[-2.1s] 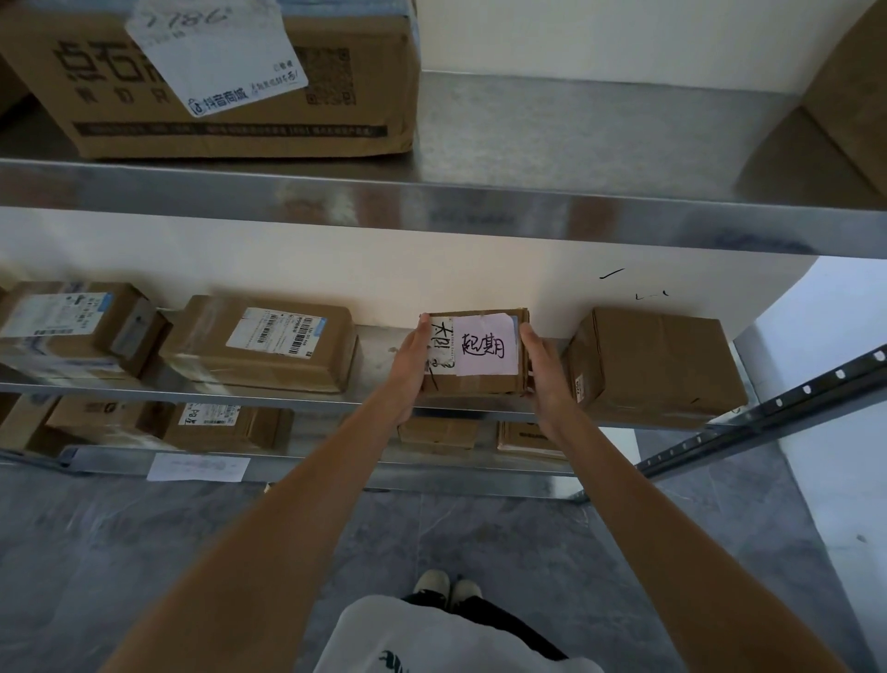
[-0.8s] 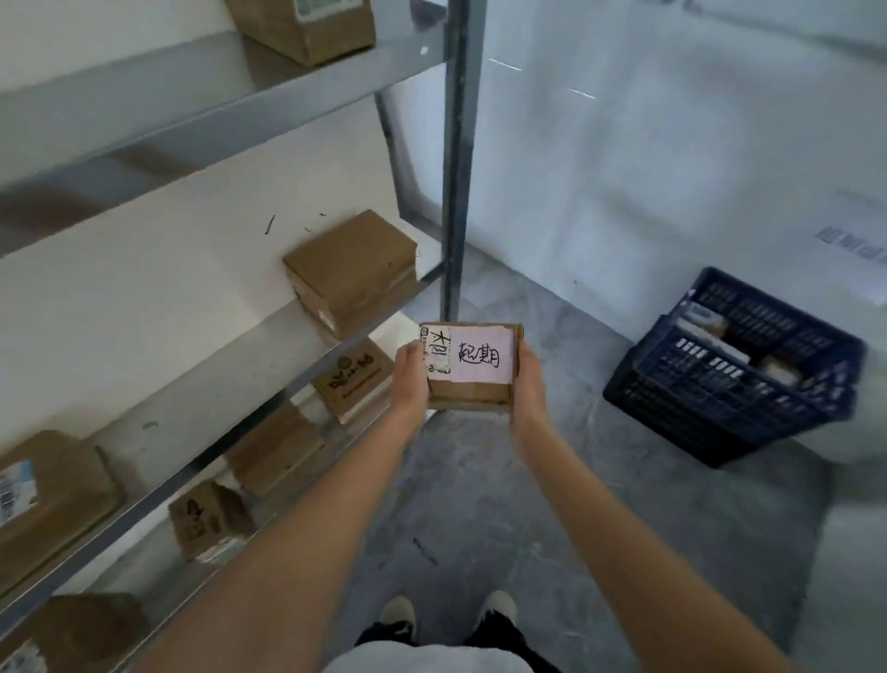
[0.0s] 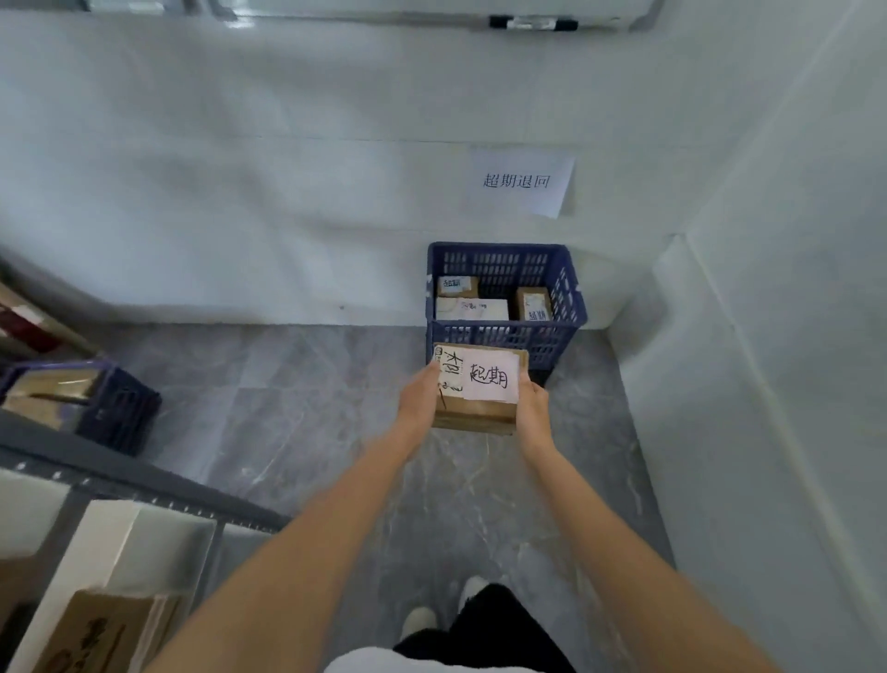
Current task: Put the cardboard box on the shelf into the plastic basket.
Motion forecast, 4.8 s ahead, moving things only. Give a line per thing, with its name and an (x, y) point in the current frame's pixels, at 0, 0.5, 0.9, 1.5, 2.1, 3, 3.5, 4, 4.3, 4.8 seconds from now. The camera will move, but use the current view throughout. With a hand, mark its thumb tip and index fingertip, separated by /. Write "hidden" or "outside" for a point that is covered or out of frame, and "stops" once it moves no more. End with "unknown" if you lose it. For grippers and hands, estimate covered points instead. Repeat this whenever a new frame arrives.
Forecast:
small cardboard box with pink note: (480, 387) (536, 301) (526, 270) (539, 266) (538, 281) (545, 261) (545, 261) hidden hidden hidden
left hand: (435, 366)/(458, 374) (510, 280)/(512, 292) (505, 250)/(510, 264) (521, 253)/(519, 261) (532, 272)/(524, 283) (525, 237)/(509, 240) (485, 213)/(464, 214) (345, 311)/(311, 325) (221, 507)/(164, 539) outside
right hand: (523, 373)/(516, 385) (566, 290)/(548, 298) (552, 264)/(541, 268) (559, 251)/(558, 259) (546, 271)/(544, 278) (546, 233)/(550, 242) (490, 209)/(490, 204) (350, 308)/(333, 292) (249, 471)/(216, 450) outside

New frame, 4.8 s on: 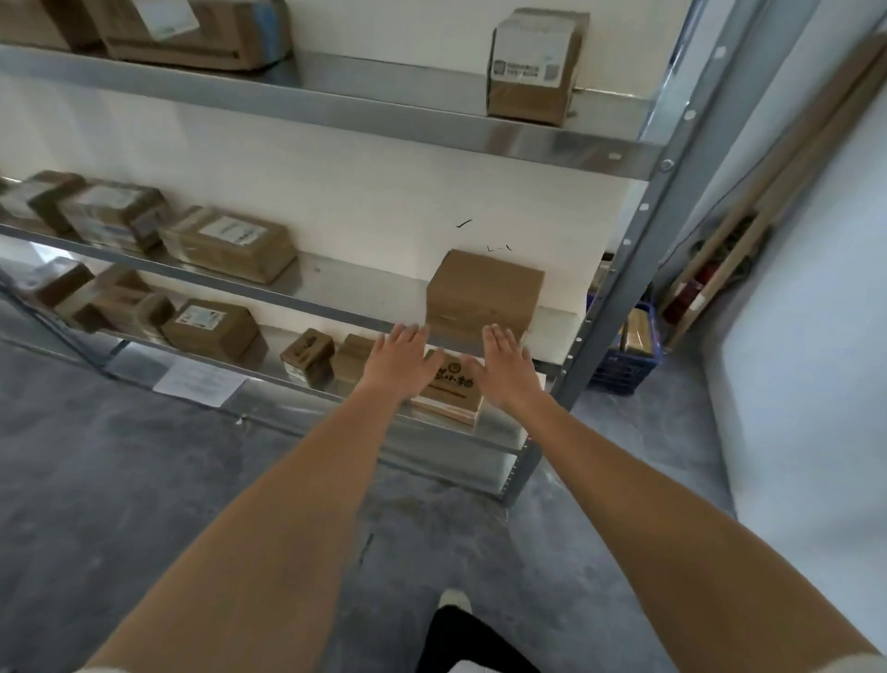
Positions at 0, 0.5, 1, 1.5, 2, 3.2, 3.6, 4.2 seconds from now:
wide cardboard box with white note: (484, 296) (484, 296) (474, 290) (456, 268) (449, 267) (439, 254) (427, 289) (517, 421)
left hand: (440, 349)/(424, 322) (441, 288)/(421, 264) (436, 272)/(435, 283) (395, 239)/(409, 243) (390, 208)/(418, 254) (383, 228)/(414, 251) (389, 239)/(401, 271) (506, 358)/(518, 386)
right hand: (465, 353)/(489, 324) (478, 318)/(536, 282) (468, 312)/(526, 293) (515, 246)/(509, 255) (506, 234)/(503, 262) (476, 227)/(473, 232) (468, 260)/(470, 273) (579, 420)/(570, 429)

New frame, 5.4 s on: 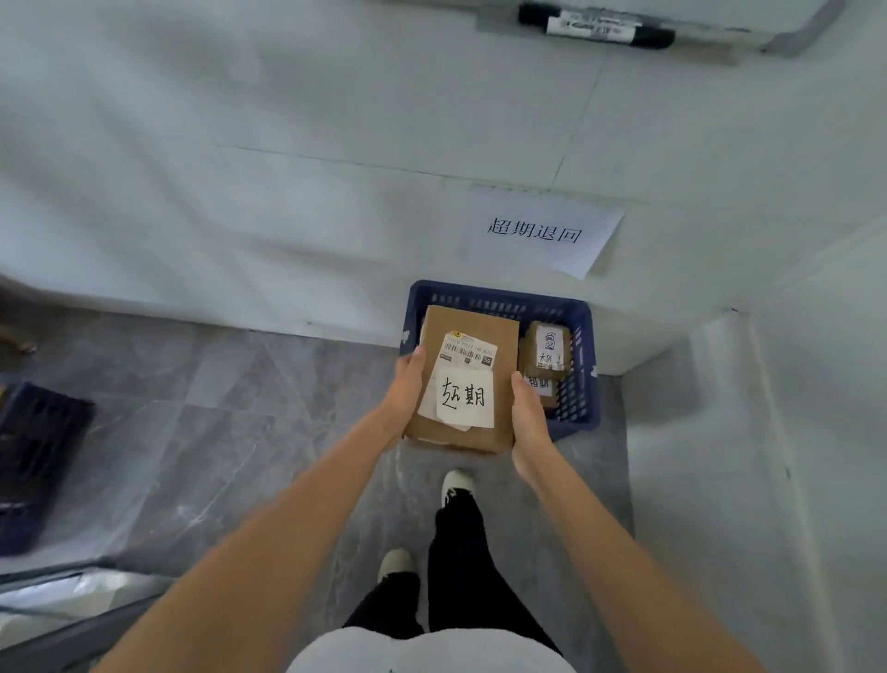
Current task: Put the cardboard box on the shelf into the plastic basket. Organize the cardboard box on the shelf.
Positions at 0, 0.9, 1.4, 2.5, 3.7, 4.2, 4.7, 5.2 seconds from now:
wide cardboard box with white note: (464, 379) (456, 330) (446, 333) hidden hidden hidden hidden hidden
left hand: (418, 344)/(428, 363) (430, 311)/(440, 324) (425, 318)/(422, 326) (272, 349)/(224, 336) outside unknown
right hand: (514, 373)/(502, 378) (484, 322)/(471, 334) (471, 326)/(462, 335) (287, 340)/(277, 310) outside unknown

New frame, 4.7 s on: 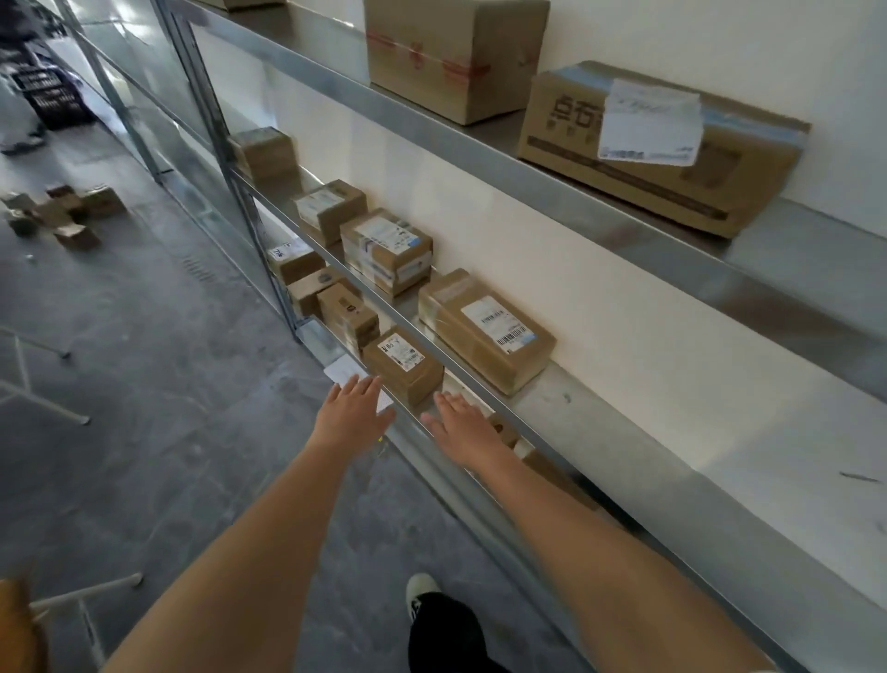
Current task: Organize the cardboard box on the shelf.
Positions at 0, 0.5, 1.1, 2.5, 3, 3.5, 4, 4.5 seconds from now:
left hand: (393, 402)/(378, 369) (311, 335)/(300, 314) (216, 265)/(214, 250) (192, 229)/(204, 223) (238, 238)/(248, 246) (284, 233)/(289, 233) (273, 241)/(288, 250) (262, 237)/(278, 246)
right hand: (426, 412)/(439, 390) (340, 344)/(357, 330) (255, 277)/(276, 270) (219, 236)/(244, 242) (252, 260)/(269, 272) (295, 260)/(306, 267) (293, 260)/(305, 263) (281, 257)/(293, 260)

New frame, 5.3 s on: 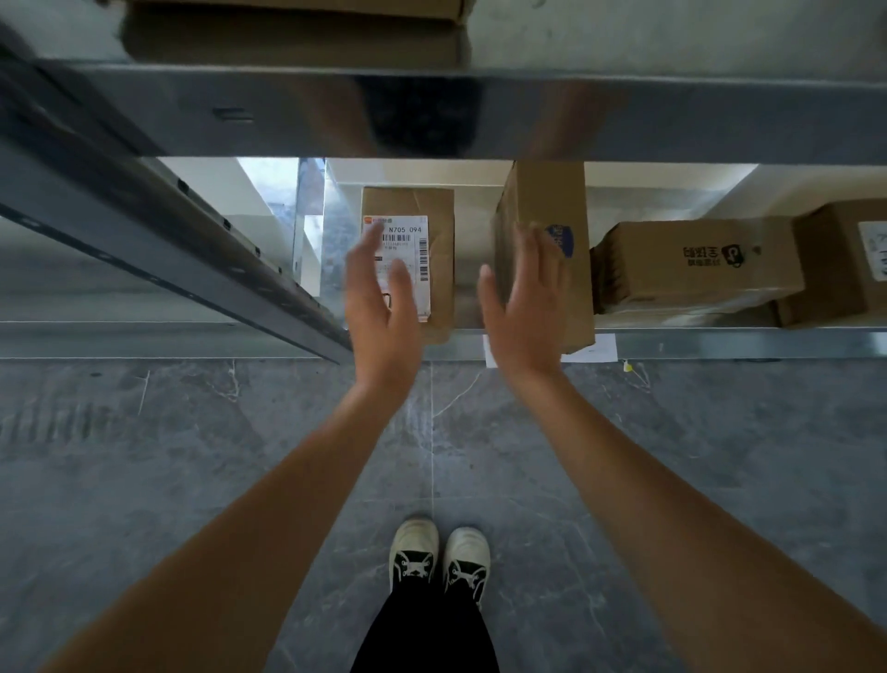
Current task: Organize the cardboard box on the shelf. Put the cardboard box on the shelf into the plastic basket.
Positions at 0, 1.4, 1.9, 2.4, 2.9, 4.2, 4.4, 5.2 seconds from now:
long narrow cardboard box with yellowish note: (547, 255) (552, 290) (553, 304) (569, 325) outside hidden hidden hidden
left hand: (390, 258)/(383, 224) (524, 290)/(517, 285) (502, 286)/(514, 280) (518, 308)/(513, 266) outside unknown
right hand: (489, 262)/(525, 222) (605, 326)/(615, 288) (585, 311)/(590, 315) (630, 339)/(568, 325) outside unknown

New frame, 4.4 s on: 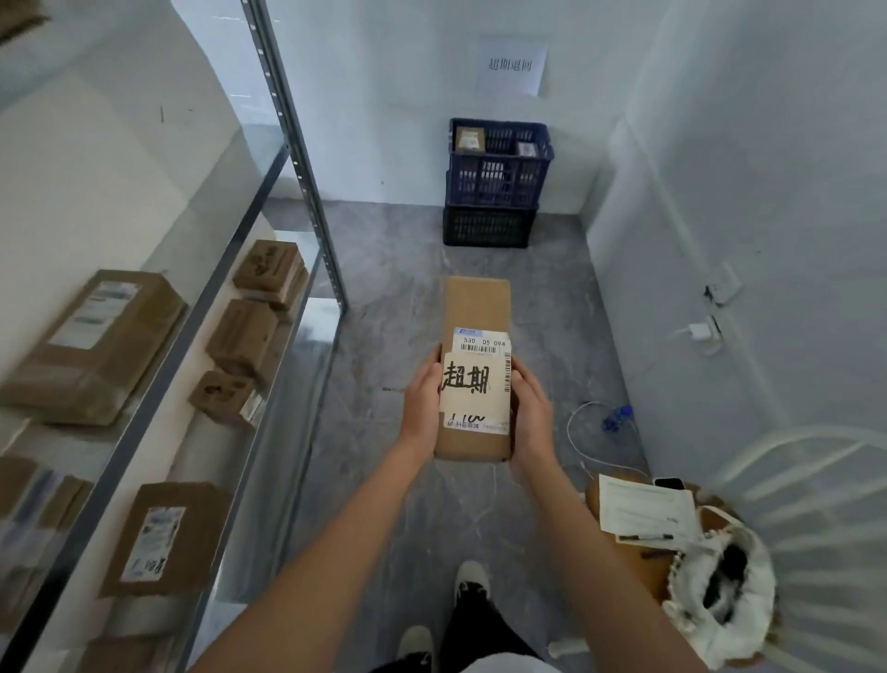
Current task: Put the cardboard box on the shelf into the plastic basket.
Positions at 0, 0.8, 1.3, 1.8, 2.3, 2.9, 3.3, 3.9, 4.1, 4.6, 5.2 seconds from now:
long narrow cardboard box with yellowish note: (475, 369) (493, 222) (499, 176) (500, 142) (502, 110) (508, 90) (509, 81) (507, 100) (502, 116) (496, 143) (494, 142)
left hand: (440, 367)/(455, 350) (466, 213)/(479, 212) (480, 167)/(486, 171) (479, 139)/(485, 139) (484, 106)/(488, 108) (493, 85)/(497, 87) (496, 75)/(497, 80) (497, 90)/(496, 100) (492, 110)/(491, 117) (488, 136)/(489, 146) (491, 135)/(483, 141)
right hand: (507, 376)/(501, 358) (517, 222)/(512, 215) (521, 174)/(517, 172) (519, 137)/(515, 136) (518, 107)/(515, 107) (523, 87)/(520, 88) (522, 80)/(518, 82) (517, 103)/(513, 106) (513, 119)/(506, 117) (503, 143)/(498, 149) (500, 144)/(497, 153)

